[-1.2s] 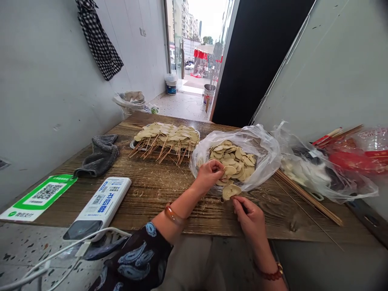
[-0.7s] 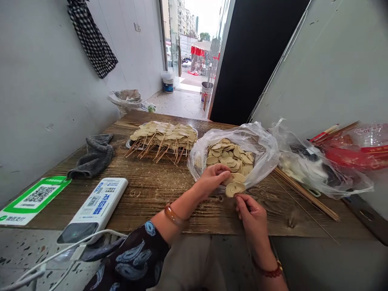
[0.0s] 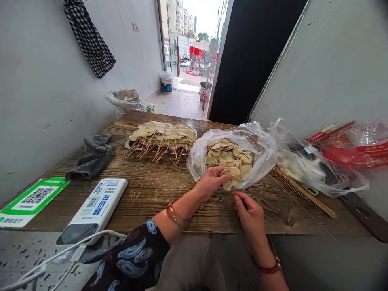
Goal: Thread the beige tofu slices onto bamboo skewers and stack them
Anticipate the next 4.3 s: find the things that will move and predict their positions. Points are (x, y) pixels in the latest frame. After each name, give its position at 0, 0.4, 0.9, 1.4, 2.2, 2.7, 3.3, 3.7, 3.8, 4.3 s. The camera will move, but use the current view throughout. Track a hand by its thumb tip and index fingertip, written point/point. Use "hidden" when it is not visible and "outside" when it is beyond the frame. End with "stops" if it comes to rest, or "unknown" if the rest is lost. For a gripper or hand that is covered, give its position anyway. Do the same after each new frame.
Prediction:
bamboo skewer with tofu slices: (231, 184) (236, 188) (246, 184) (243, 183) (228, 190) stops
beige tofu slice: (228, 173) (236, 177) (248, 176) (244, 175) (227, 180) stops
left hand: (236, 176)/(235, 176) (239, 180)/(238, 181) (222, 172)/(225, 167) (223, 170)/(225, 173) (217, 161)/(211, 159) (217, 160)/(210, 158) (220, 162)/(212, 161) (221, 164)/(214, 163) (220, 163)/(213, 161) (217, 161)/(212, 160)
right hand: (236, 197)/(231, 194) (239, 196)/(235, 198) (248, 194)/(243, 193) (245, 195)/(239, 192) (232, 199)/(228, 199) stops

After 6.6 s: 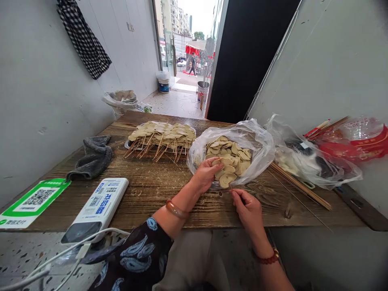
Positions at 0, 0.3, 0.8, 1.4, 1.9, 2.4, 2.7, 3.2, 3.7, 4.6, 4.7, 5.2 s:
bamboo skewer with tofu slices: (228, 179) (230, 183) (248, 179) (245, 179) (245, 179) (228, 185) stops
beige tofu slice: (227, 171) (230, 175) (249, 172) (246, 172) (245, 173) (226, 178) stops
beige tofu slice: (224, 163) (228, 166) (249, 165) (246, 165) (245, 165) (224, 172) stops
beige tofu slice: hidden hidden hidden hidden (219, 166) (213, 155) (211, 153) (211, 153) (213, 153) (213, 156) (214, 156) (217, 158)
left hand: (227, 165)/(227, 161) (231, 169)/(231, 165) (218, 158)/(219, 158) (223, 174)/(222, 176) (215, 158)/(214, 161) (212, 155)/(207, 154) (210, 154)/(204, 153) (210, 154)/(204, 153) (214, 156)/(208, 155) (211, 155)/(207, 155) (212, 155)/(207, 155) (216, 157)/(210, 156)
right hand: (234, 192)/(229, 193) (234, 192)/(230, 194) (248, 190)/(244, 191) (247, 190)/(242, 190) (246, 191)/(240, 191) (233, 197)/(228, 197) stops

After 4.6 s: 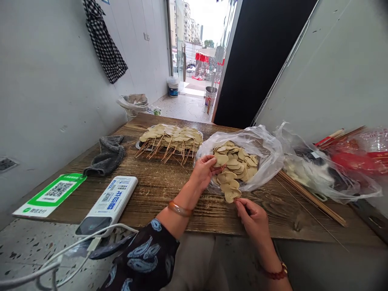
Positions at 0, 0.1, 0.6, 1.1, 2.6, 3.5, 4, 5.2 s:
bamboo skewer with tofu slices: (230, 190) (230, 190) (232, 189) (233, 188) (234, 182) (229, 181) (231, 181) (233, 176)
beige tofu slice: (229, 184) (228, 183) (231, 182) (232, 182) (233, 178) (229, 176) (231, 178) (233, 171)
beige tofu slice: (227, 177) (226, 177) (229, 176) (231, 175) (232, 170) (228, 169) (231, 171) (231, 166)
beige tofu slice: (221, 160) (221, 160) (224, 162) (228, 164) (230, 164) (226, 163) (229, 164) (228, 160)
left hand: (219, 159)/(214, 158) (219, 159)/(215, 159) (223, 161)/(218, 160) (226, 163)/(221, 163) (225, 159)/(228, 162) (229, 162)/(233, 163) (232, 164)/(237, 165) (237, 176)/(237, 169)

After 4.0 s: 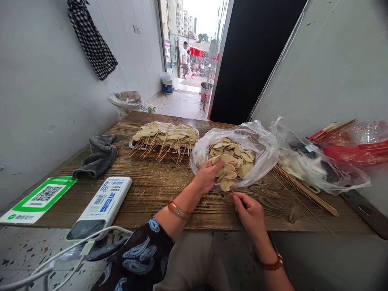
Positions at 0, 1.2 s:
left hand: (228, 161)/(233, 162) (233, 173)/(233, 166)

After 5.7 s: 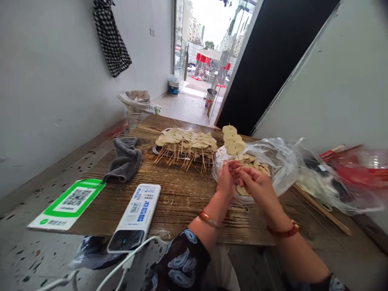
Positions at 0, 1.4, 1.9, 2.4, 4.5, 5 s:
bamboo skewer with tofu slices: (234, 147) (208, 140) (203, 143) stops
beige tofu slice: (233, 142) (206, 136) hidden hidden hidden hidden
beige tofu slice: (232, 137) (205, 131) hidden hidden hidden hidden
beige tofu slice: (230, 130) (203, 126) hidden hidden hidden hidden
right hand: (239, 170)/(235, 173) (212, 151)/(213, 158) (199, 150)/(200, 157) (240, 163)/(235, 164) (276, 207)/(269, 205) (278, 207)/(271, 205)

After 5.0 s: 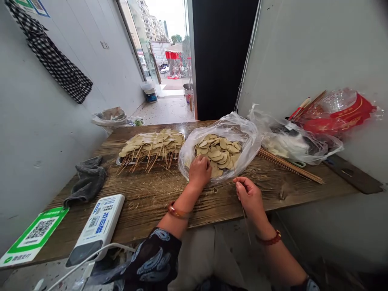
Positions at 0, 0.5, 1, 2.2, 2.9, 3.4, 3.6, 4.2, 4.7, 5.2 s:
thin bamboo skewer: (241, 198) (236, 193) (231, 188) (228, 188) (228, 187) (227, 187) (226, 187) (226, 186) (228, 188) (230, 187)
beige tofu slice: hidden hidden (210, 162) (213, 159) (216, 164) (214, 167) (214, 166) (217, 167) (218, 167) (225, 171)
left hand: (209, 167)/(210, 166) (210, 168)/(211, 163) (211, 162)/(209, 160) (213, 164)/(211, 162) (217, 166)/(216, 165) (215, 165)/(212, 164) (215, 166)/(212, 165) (217, 167)/(215, 166) (216, 168)/(214, 168) (226, 172)/(223, 174)

